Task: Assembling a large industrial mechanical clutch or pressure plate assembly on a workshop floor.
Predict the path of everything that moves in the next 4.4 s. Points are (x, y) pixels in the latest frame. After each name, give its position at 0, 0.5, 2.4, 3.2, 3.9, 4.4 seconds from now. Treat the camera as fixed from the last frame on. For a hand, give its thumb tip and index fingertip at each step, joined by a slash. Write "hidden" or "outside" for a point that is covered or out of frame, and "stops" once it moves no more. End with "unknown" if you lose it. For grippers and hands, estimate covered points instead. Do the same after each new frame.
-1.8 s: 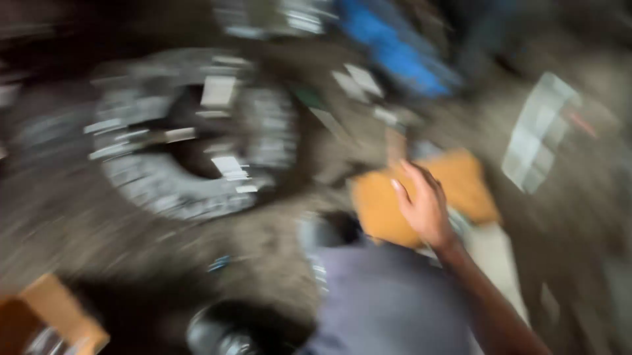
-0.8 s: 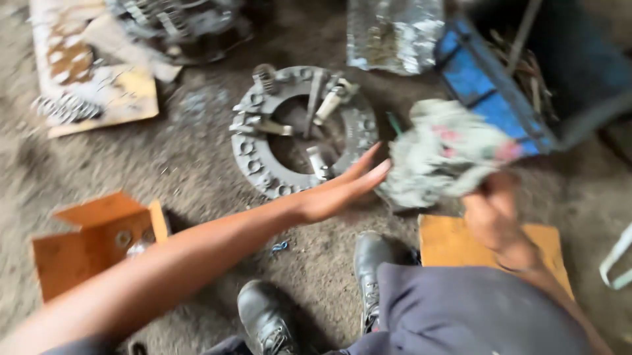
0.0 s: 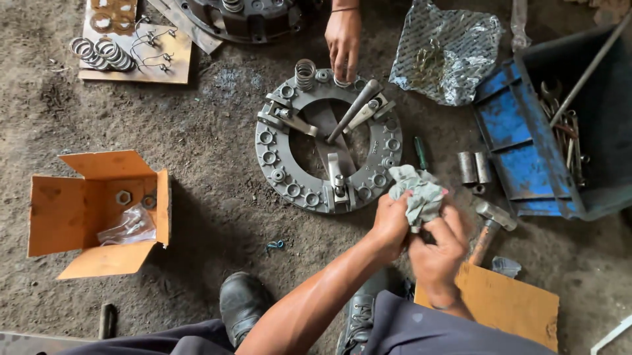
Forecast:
steel coil spring: hidden hidden outside (295, 14) (318, 67) (320, 63)
left hand: (409, 191)/(423, 191) (421, 179)/(407, 156) (218, 3)/outside (306, 29)/(307, 4) (316, 83)/(320, 60) (314, 87)/(322, 38)
right hand: (415, 220)/(424, 205) (442, 236)/(426, 182) (480, 275)/(493, 274) (474, 321)/(495, 318) (453, 326)/(475, 319) (452, 296)/(468, 273)

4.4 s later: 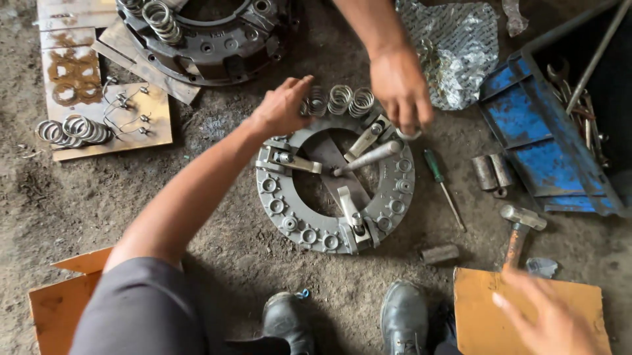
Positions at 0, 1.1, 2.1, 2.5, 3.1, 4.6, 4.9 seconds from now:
steel coil spring: (409, 129) (406, 130) (402, 134) (398, 138) stops
steel coil spring: hidden hidden hidden hidden (412, 139) (409, 155) (409, 155)
steel coil spring: hidden hidden hidden hidden (417, 171) (344, 221) (380, 210)
left hand: (311, 122)/(309, 74) (230, 126)/(226, 97) (218, 128)/(210, 101) (187, 67)/(172, 61) (254, 119)/(252, 117) (359, 237)/(346, 210) (353, 241)/(350, 198)
right hand: (502, 300)/(509, 272) (395, 139)/(411, 116) (402, 146)/(414, 114) (425, 136)/(435, 120) (439, 138)/(410, 135) (387, 187)/(392, 175) (367, 213)/(376, 193)

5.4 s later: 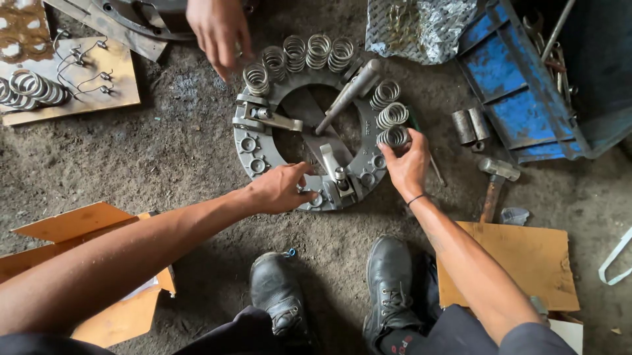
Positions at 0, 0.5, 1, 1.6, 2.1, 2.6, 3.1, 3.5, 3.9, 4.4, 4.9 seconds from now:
steel coil spring: (392, 116) (392, 116) (392, 116) (393, 109) (409, 89) (424, 80) (421, 83) (421, 94) (397, 108) (393, 113) (392, 114)
steel coil spring: hidden hidden hidden (236, 112) (255, 139) (258, 133) (253, 133) (253, 135) (251, 138) (248, 137) (258, 139)
left hand: (315, 196)/(309, 170) (304, 189)/(299, 173) (283, 141)/(267, 122) (257, 117)/(251, 117) (274, 151)/(265, 146) (277, 144)/(270, 141) (271, 144)/(265, 141) (272, 147)/(264, 143) (268, 149)/(261, 145) (265, 148)/(259, 143) (275, 150)/(266, 146)
right hand: (382, 144)/(404, 131) (382, 145)/(409, 125) (389, 142)/(417, 124) (383, 112)/(407, 92) (406, 94)/(420, 83) (417, 101)/(433, 50) (404, 102)/(421, 61) (409, 104)/(429, 74) (387, 112)/(407, 95) (385, 113)/(400, 101) (385, 116)/(405, 107)

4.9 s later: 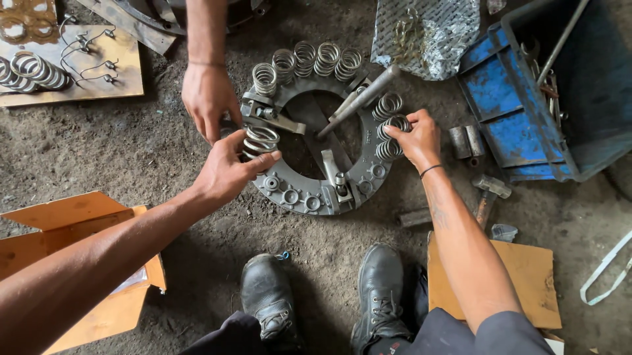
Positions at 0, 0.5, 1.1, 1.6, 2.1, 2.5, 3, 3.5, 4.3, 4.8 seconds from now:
steel coil spring: (260, 142) (274, 159) (302, 194) (322, 195) (348, 169) (375, 180) (391, 180) (383, 173) stops
steel coil spring: hidden hidden hidden hidden hidden hidden hidden (300, 131) (300, 131) (311, 140)
left hand: (276, 155)/(267, 150) (289, 176)/(278, 166) (303, 218)/(305, 161) (320, 218)/(328, 153) (321, 215)/(322, 146) (282, 195)/(287, 164) (264, 183)/(267, 156) (261, 183)/(263, 159) (286, 132)/(307, 107) (300, 109)/(296, 102)
right hand: (387, 128)/(407, 121) (382, 133)/(414, 115) (303, 211)/(306, 180) (310, 213)/(321, 175) (370, 168)/(331, 175) (394, 165)/(358, 172) (382, 189)/(399, 162) (376, 186)/(394, 160) (321, 173)/(329, 157) (312, 153)/(311, 149)

